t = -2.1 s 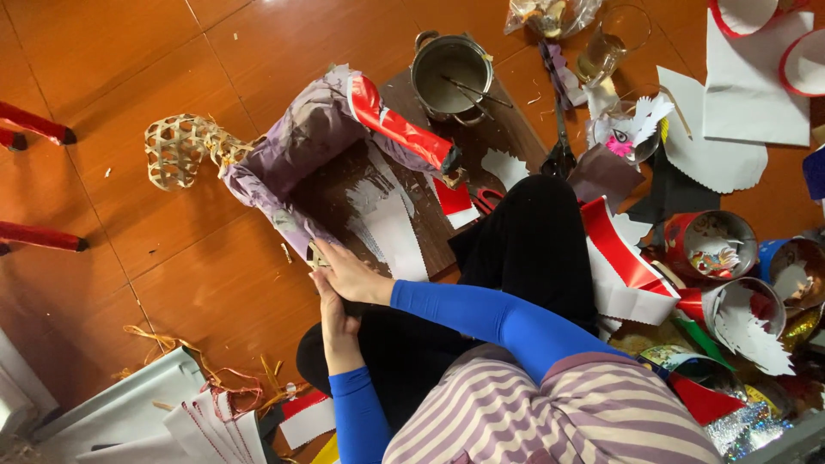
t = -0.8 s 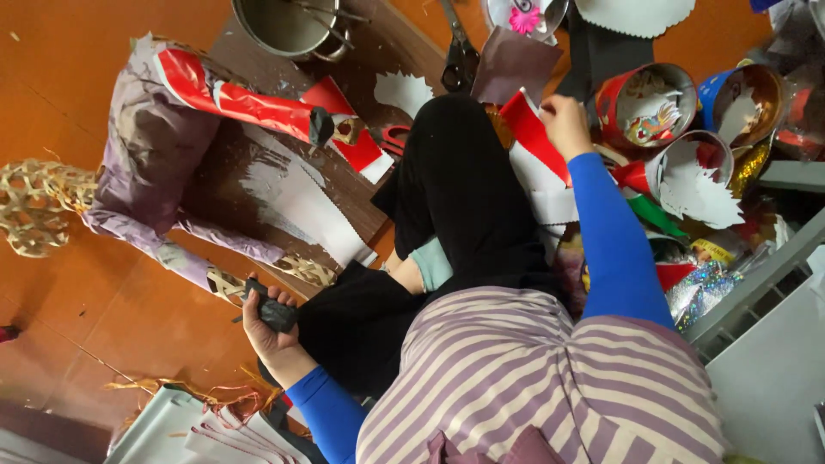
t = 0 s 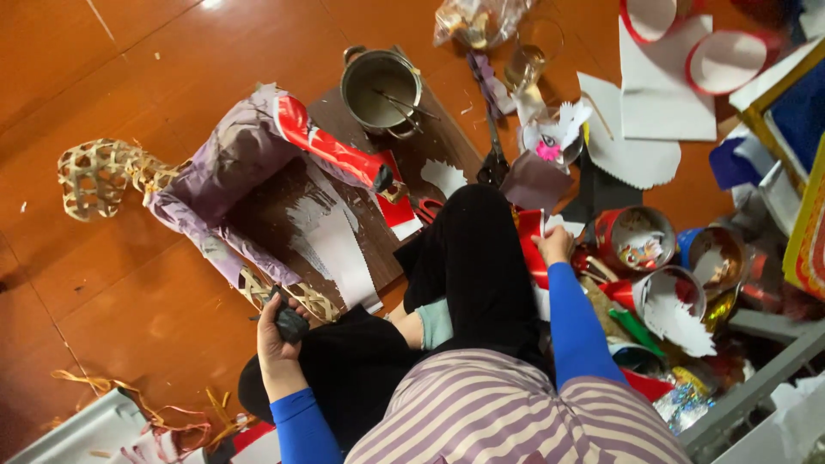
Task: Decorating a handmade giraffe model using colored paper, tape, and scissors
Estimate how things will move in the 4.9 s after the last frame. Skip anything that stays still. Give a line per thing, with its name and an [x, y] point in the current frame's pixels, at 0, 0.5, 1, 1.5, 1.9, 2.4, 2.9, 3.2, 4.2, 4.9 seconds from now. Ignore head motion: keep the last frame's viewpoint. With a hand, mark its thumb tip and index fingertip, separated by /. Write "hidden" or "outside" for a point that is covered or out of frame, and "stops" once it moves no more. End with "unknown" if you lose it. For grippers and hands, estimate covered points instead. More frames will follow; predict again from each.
paper-covered bamboo giraffe model: [232, 157] [217, 176] [200, 182] [196, 168] [196, 158] [184, 149] [186, 139] [190, 150] [194, 201] [214, 195]
long red paper strip with white edge: [531, 245] [539, 246] [559, 259] [600, 213] [467, 136] [347, 120] [437, 155] [343, 134] [273, 269] [289, 254]
left hand: [278, 293]/[285, 297] [281, 299]/[289, 302] [276, 296]/[282, 300] [273, 290]/[279, 295] [273, 289]/[282, 298] [264, 292]/[264, 284] [264, 290]/[263, 280] [267, 288]/[253, 283] [241, 333]/[258, 317] [243, 319]/[250, 320]
right hand: [531, 235]/[546, 234] [553, 233]/[554, 232] [607, 219]/[605, 212] [673, 94]/[683, 72] [499, 40]/[512, 58] [344, 81]/[345, 88] [327, 113]/[346, 117] [343, 104]/[328, 86] [249, 336]/[214, 335] [284, 290]/[293, 279]

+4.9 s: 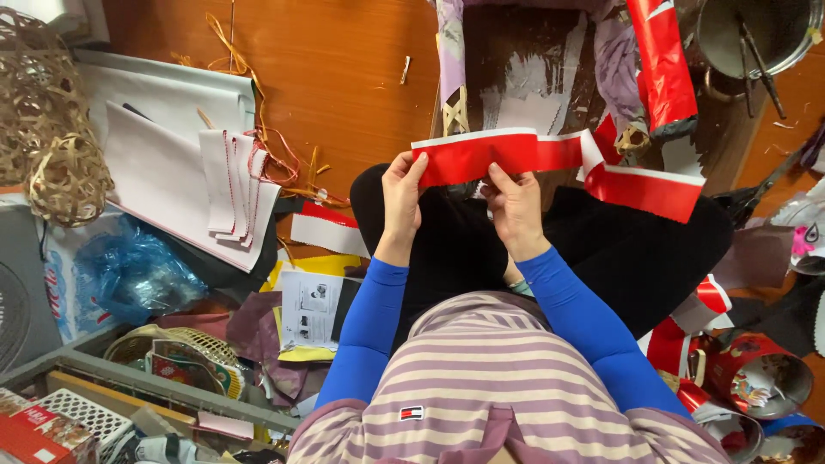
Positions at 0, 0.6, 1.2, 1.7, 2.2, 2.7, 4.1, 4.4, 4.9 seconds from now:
paper-covered bamboo giraffe model: [535, 4] [535, 4] [535, 4] [543, 4] outside outside outside stops
long red paper strip with white edge: [557, 152] [552, 158] [552, 165] [562, 159] [534, 160] [367, 98] [508, 120] [519, 106] [495, 97]
left hand: [426, 151]/[427, 156] [442, 153]/[431, 148] [477, 165]/[458, 152] [484, 159]/[457, 137] [477, 152]/[457, 137] [385, 94]/[337, 63] [483, 154]/[459, 142] [484, 153]/[462, 135] [480, 150]/[423, 108]
right hand: [487, 163]/[498, 159] [483, 162]/[492, 157] [490, 166]/[493, 169] [450, 138]/[454, 161] [449, 154]/[459, 153] [439, 170]/[478, 102] [508, 149]/[493, 148] [451, 117]/[450, 133] [450, 108]/[447, 117]

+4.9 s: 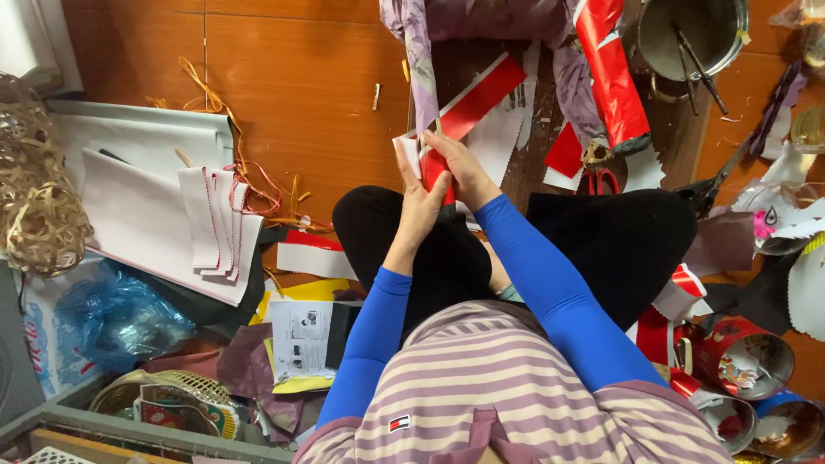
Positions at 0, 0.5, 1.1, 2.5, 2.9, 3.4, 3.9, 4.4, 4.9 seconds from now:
paper-covered bamboo giraffe model: [490, 17] [490, 11] [486, 11] [487, 0] [487, 2] outside outside outside outside
long red paper strip with white edge: [462, 119] [396, 43] [466, 131] [436, 131] [431, 151] [429, 166] [427, 160] [426, 154] [423, 150]
left hand: [452, 168]/[395, 134] [451, 60]/[454, 28] [447, 152]/[417, 137] [422, 112]/[399, 103] [445, 129]/[410, 109] [444, 131]/[392, 98] [453, 66]/[418, 12] [433, 90]/[403, 77] [440, 83]/[408, 50]
right hand: [421, 132]/[419, 140] [411, 159]/[435, 126] [440, 157]/[443, 169] [451, 117]/[448, 131] [451, 111]/[446, 111] [409, 88]/[404, 93] [438, 74]/[437, 103] [453, 86]/[446, 106] [394, 71]/[399, 77]

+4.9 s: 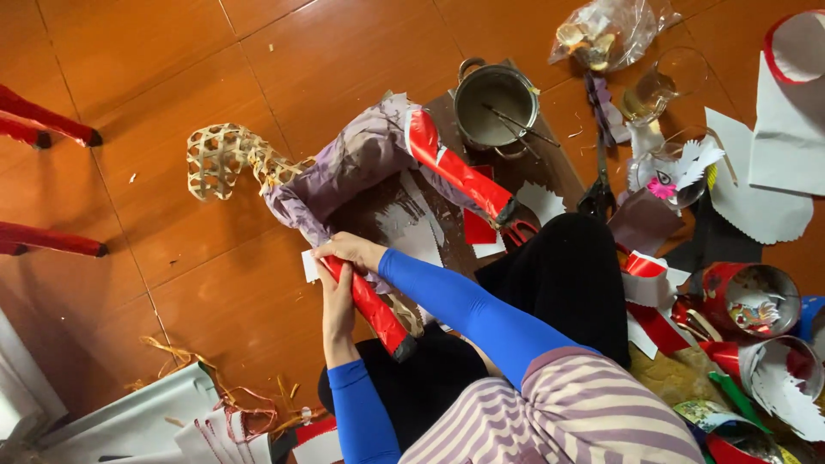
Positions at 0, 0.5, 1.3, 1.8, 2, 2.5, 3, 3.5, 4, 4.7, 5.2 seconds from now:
paper-covered bamboo giraffe model: [346, 165] [347, 152] [334, 160] [327, 169] [330, 167] [328, 166] [328, 170] [324, 178] [320, 190] stops
long red paper strip with white edge: [367, 303] [362, 291] [348, 291] [338, 294] [340, 298] [341, 297] [347, 302] [342, 303] [346, 312] [350, 304] [349, 305]
thin glue applicator stick: [518, 137] [518, 137] [518, 137] [482, 123] [481, 123] [465, 152] [461, 163] [459, 156] [294, 278] [303, 311] [299, 300]
left hand: [345, 257]/[311, 245] [305, 251]/[262, 249] [310, 248]/[299, 241] [300, 258]/[301, 251] [306, 253]/[303, 250] [293, 249]/[307, 249] [295, 256]/[301, 257] [288, 262]/[290, 253] [278, 279]/[280, 268] [267, 298]/[287, 267] [268, 301]/[286, 270]
right hand: [312, 257]/[320, 256] [290, 241]/[310, 225] [369, 184]/[361, 174] [490, 145]/[482, 129] [493, 138]/[489, 136] [483, 183]/[480, 164] [478, 190]/[475, 184] [482, 153]/[472, 154] [347, 285]/[325, 279] [360, 321]/[335, 311] [347, 316]/[327, 302]

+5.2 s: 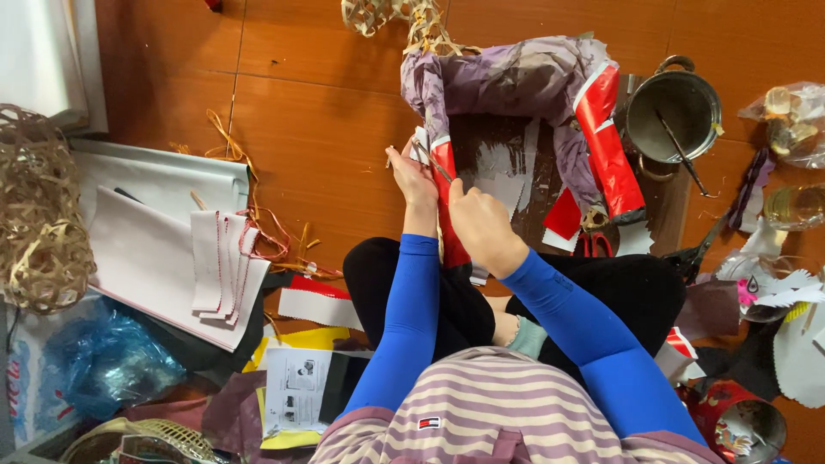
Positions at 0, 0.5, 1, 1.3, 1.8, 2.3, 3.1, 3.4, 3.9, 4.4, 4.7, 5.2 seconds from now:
paper-covered bamboo giraffe model: [503, 80] [504, 80] [503, 74] [490, 75] [500, 67] [505, 55] [517, 62] [517, 63] [516, 67] [416, 63] [382, 26] [393, 97]
long red paper strip with white edge: [446, 200] [442, 196] [443, 209] [431, 198] [438, 183] [448, 196] [458, 184] [459, 184] [458, 186] [491, 165] [492, 185] [476, 216]
thin glue applicator stick: [434, 162] [436, 175] [647, 92] [663, 138] [669, 146] stops
left hand: [385, 147]/[412, 132] [384, 149]/[412, 133] [448, 144]/[426, 115] [441, 137]/[413, 109] [436, 123]/[429, 125] [456, 121]/[436, 102] [450, 122]/[436, 108] [451, 121]/[439, 110] [455, 120]/[426, 99] [339, 221]/[399, 211] [462, 225]/[455, 188] [444, 202]/[464, 193]
right hand: [470, 204]/[460, 180] [468, 218]/[460, 194] [648, 152]/[653, 132] [654, 154]/[647, 157] [439, 202]/[454, 182] [447, 197]/[457, 171] [454, 198]/[459, 177] [455, 198]/[460, 177] [455, 202]/[458, 182] [543, 207]/[489, 206] [647, 261]/[651, 259] [729, 357]/[725, 364]

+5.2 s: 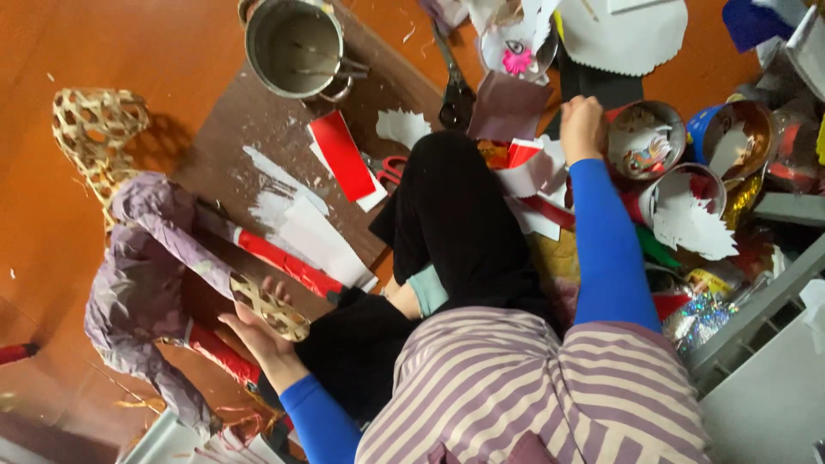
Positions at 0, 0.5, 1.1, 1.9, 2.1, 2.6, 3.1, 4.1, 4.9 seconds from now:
paper-covered bamboo giraffe model: [135, 277] [133, 285] [113, 309] [120, 297] stops
long red paper strip with white edge: [286, 264] [285, 266] [270, 288] [254, 289] stops
small black paper sheet: [596, 88] [589, 85] [582, 75] [381, 263] [388, 292] [391, 282] [384, 291] [342, 315] [313, 314]
large black paper sheet: hidden [588, 77] [573, 62] [376, 215] [340, 237] [342, 225] [364, 196] [579, 92] [579, 92]
left hand: [217, 317]/[240, 278] [275, 305]/[274, 306] [341, 307]/[336, 314] [362, 271]/[362, 256] [376, 276]/[372, 268] [368, 290]/[367, 283] [365, 305]/[364, 299] [324, 332]/[323, 328] [295, 349]/[295, 343]
right hand: [565, 102]/[571, 109] [560, 105]/[578, 112] [605, 69]/[616, 66] [372, 329]/[375, 323] [366, 280]/[356, 268] [363, 206]/[367, 167] [381, 170]/[374, 164] [353, 278]/[353, 255] [328, 295]/[319, 280]

